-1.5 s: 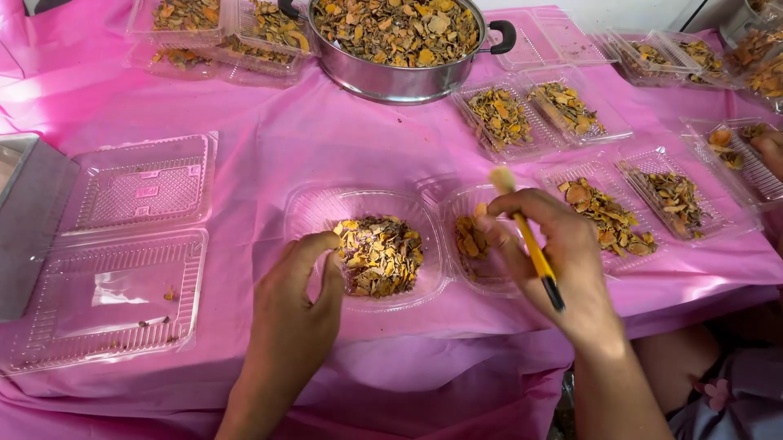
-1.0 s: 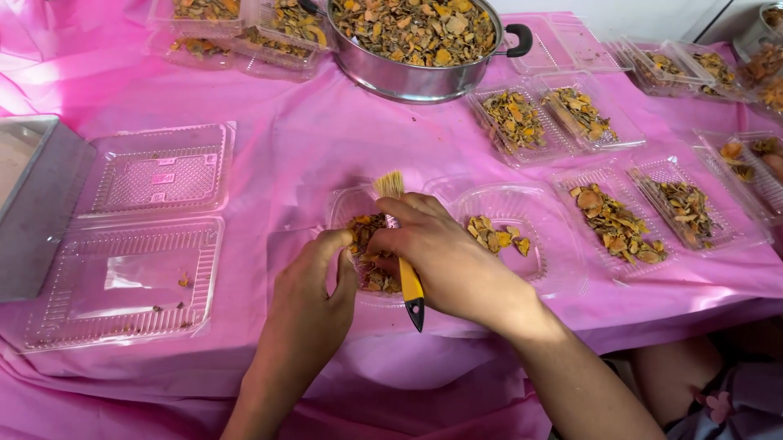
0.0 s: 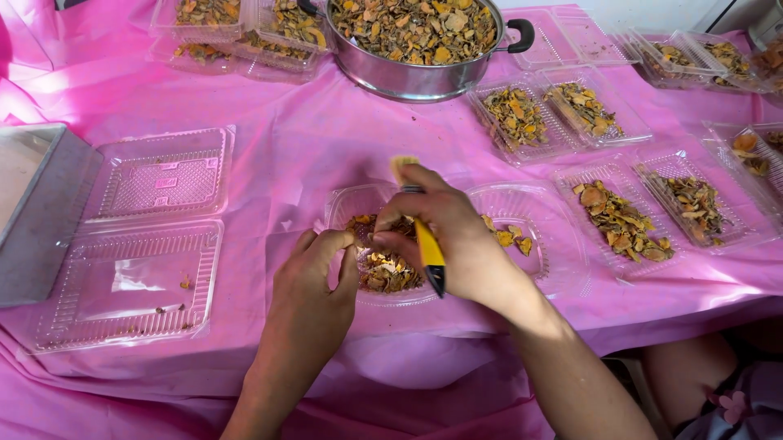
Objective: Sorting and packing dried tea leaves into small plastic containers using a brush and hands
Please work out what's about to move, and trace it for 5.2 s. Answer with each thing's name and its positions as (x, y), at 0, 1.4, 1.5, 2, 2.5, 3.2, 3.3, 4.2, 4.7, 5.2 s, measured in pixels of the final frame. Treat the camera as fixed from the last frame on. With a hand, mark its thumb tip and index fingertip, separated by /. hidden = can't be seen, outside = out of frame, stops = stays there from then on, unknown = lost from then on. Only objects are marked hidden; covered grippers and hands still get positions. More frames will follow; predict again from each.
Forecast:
yellow-handled brush: (423, 230) (488, 316) (464, 331) (487, 325) (461, 333) (479, 320) (476, 320) (471, 361) (508, 336) (559, 253)
small dried yellow slice: (363, 246) (384, 250) (383, 250) (377, 249) (374, 257) (420, 295) (417, 295) (407, 297) (402, 298) hidden
left hand: (349, 258)/(359, 251) (379, 256)/(366, 280) (376, 261)/(395, 266) (370, 263)/(371, 274) (367, 267)/(365, 286) (400, 293)/(407, 305) (401, 295)/(405, 313) (389, 301)/(407, 292) (392, 307)/(399, 323) (372, 277)/(377, 253)
right hand: (376, 239)/(379, 232) (459, 303)/(464, 274) (439, 319)/(433, 291) (451, 298)/(446, 277) (438, 310)/(405, 273) (431, 296)/(432, 291) (430, 303)/(425, 293) (438, 338)/(430, 314) (475, 302)/(449, 289) (511, 233)/(515, 226)

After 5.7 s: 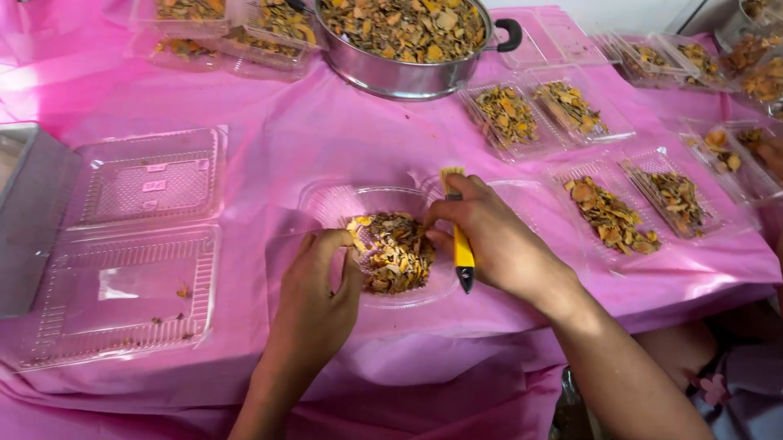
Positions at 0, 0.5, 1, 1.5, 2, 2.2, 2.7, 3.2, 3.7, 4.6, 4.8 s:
yellow-handled brush: (460, 231) (470, 240) (470, 256) (467, 308) (489, 295) (456, 287) (498, 318) (488, 298) (547, 258) (386, 242) (442, 248)
small dried yellow slice: hidden hidden (402, 252) (375, 256) (386, 256) (403, 266) (389, 260) (376, 255) hidden hidden hidden
left hand: (353, 257)/(357, 247) (354, 256)/(358, 245) (389, 259)/(400, 251) (371, 260)/(373, 279) (371, 264)/(379, 283) (391, 269)/(402, 286) (381, 268)/(379, 284) (369, 262)/(364, 285) (348, 253)/(354, 232) (338, 243)/(326, 226) (343, 256)/(349, 246)
right hand: (426, 233)/(426, 236) (427, 242)/(427, 236) (416, 250)/(418, 247) (426, 297)/(426, 278) (457, 267)/(434, 257) (421, 272)/(408, 255) (454, 293)/(464, 250) (447, 270)/(435, 260) (497, 233)/(500, 238) (358, 255)/(355, 248) (391, 245)/(396, 242)

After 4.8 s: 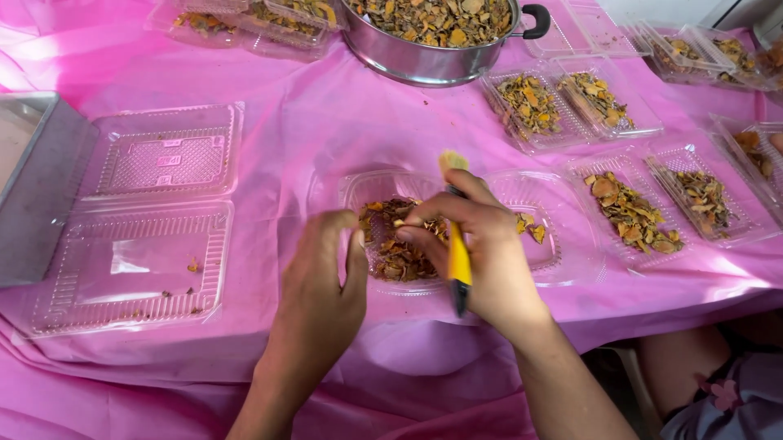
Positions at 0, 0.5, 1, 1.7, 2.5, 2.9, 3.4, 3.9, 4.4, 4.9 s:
yellow-handled brush: (458, 236) (507, 256) (527, 317) (510, 306) (520, 276) (531, 298) (508, 340) (549, 276) (533, 243) (465, 236)
small dried yellow slice: (400, 224) (436, 237) (416, 239) (413, 249) (446, 262) (428, 264) (409, 248) (487, 243) hidden hidden
left hand: (356, 239)/(362, 229) (427, 252)/(435, 251) (409, 250)/(414, 264) (413, 255)/(421, 267) (431, 272)/(436, 287) (418, 280)/(427, 280) (407, 264)/(407, 274) (431, 260)/(434, 253) (361, 244)/(370, 244) (351, 251)/(362, 248)
right hand: (405, 230)/(410, 227) (441, 240)/(450, 240) (480, 291)/(476, 275) (478, 271)/(459, 257) (455, 262)/(457, 256) (482, 272)/(493, 222) (454, 311)/(443, 286) (487, 249)/(489, 247) (493, 228)/(472, 225) (443, 239)/(444, 242)

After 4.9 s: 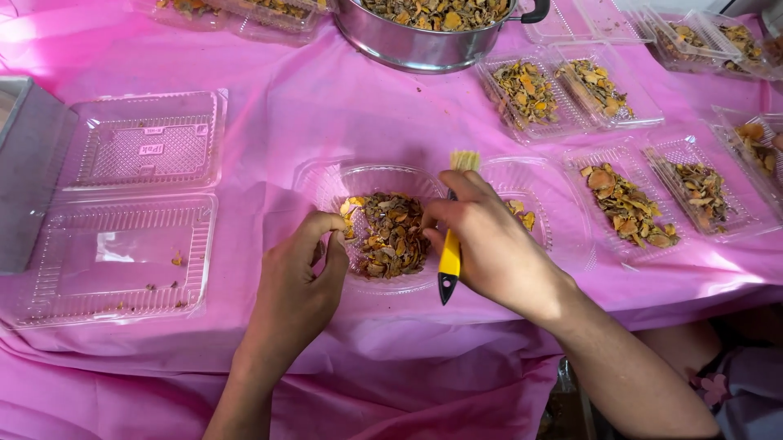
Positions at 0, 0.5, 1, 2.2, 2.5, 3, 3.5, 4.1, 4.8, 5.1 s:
yellow-handled brush: (454, 230) (466, 234) (465, 242) (459, 269) (443, 266) (476, 270) (483, 316) (475, 262) (479, 248) (424, 246)
small dried yellow slice: hidden (414, 227) (409, 238) (376, 229) (383, 239) (411, 253) (409, 248) (405, 243) hidden hidden
left hand: (337, 244)/(349, 242) (376, 235)/(381, 245) (395, 259)/(393, 273) (367, 242)/(371, 262) (377, 245)/(385, 259) (401, 261)/(418, 263) (383, 248)/(382, 266) (393, 255)/(397, 265) (341, 239)/(345, 249) (342, 245)/(352, 244)
right hand: (431, 232)/(433, 236) (447, 234)/(426, 235) (419, 231)/(425, 245) (422, 244)/(411, 229) (404, 248)/(396, 232) (426, 246)/(417, 243) (437, 299)/(435, 269) (422, 237)/(417, 230) (429, 243)/(421, 232) (387, 253)/(401, 254)

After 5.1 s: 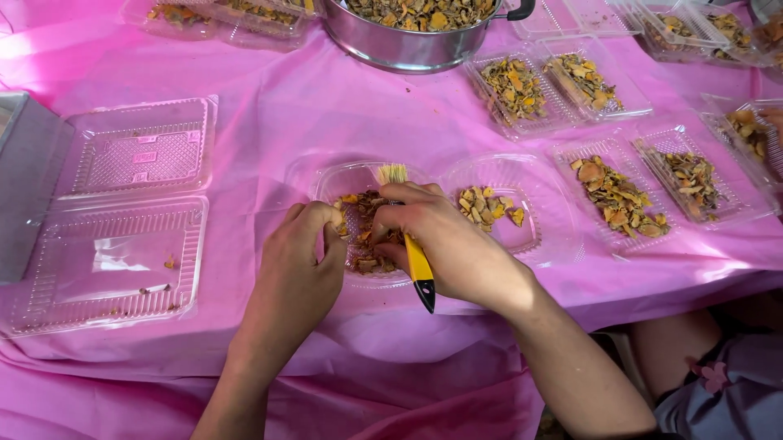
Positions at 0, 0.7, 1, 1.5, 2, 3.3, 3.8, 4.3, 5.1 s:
yellow-handled brush: (411, 241) (483, 270) (487, 273) (460, 305) (503, 284) (442, 297) (469, 246) (551, 209) (431, 210)
left hand: (331, 243)/(342, 241) (363, 235)/(366, 256) (365, 244)/(374, 232) (356, 249)/(378, 242) (364, 232)/(363, 261) (350, 250)/(331, 284) (360, 255)/(337, 283) (338, 240)/(347, 230) (336, 249)/(343, 244)
right hand: (375, 249)/(388, 249) (432, 237)/(407, 226) (444, 248)/(437, 230) (425, 288)/(407, 261) (456, 261)/(458, 229) (419, 272)/(397, 250) (424, 223)/(402, 197) (502, 189)/(507, 183) (408, 223)/(411, 221)

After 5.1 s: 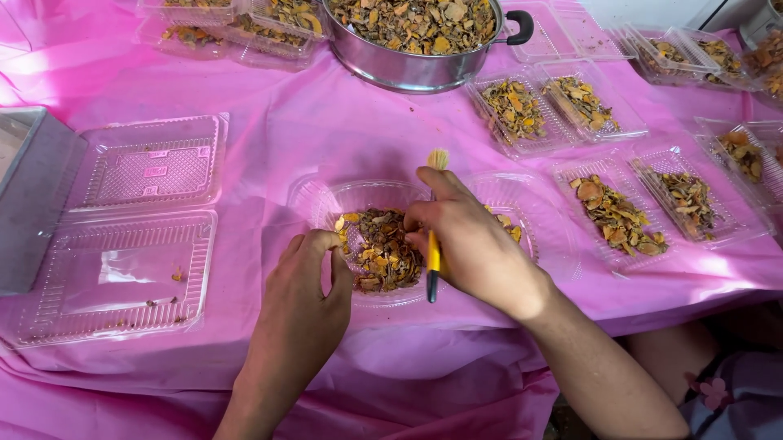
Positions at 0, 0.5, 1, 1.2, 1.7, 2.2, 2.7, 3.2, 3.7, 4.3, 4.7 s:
yellow-handled brush: (434, 227) (459, 245) (457, 251) (457, 257) (488, 310) (501, 301) (444, 285) (463, 283) (449, 288) (472, 321) (468, 283)
small dried pale slice: hidden (400, 244) (395, 251) (393, 258) (386, 259) (379, 260) (380, 256) (386, 258) (380, 263) (392, 259) (400, 257)
left hand: (341, 265)/(348, 259) (356, 272)/(401, 227) (393, 261)/(389, 285) (382, 269)/(384, 287) (367, 253)/(377, 272) (366, 269)/(382, 265) (369, 259)/(383, 273) (373, 273)/(381, 254) (372, 280)/(375, 289) (365, 279)/(364, 293) (396, 278)/(407, 270)
right hand: (412, 240)/(415, 238) (413, 254)/(405, 238) (401, 256)/(397, 240) (407, 250)/(398, 242) (449, 302)/(445, 263) (460, 264)/(442, 249) (395, 270)/(389, 239) (411, 260)/(398, 259) (397, 268)/(387, 271) (420, 300)/(411, 277) (413, 260)/(401, 256)

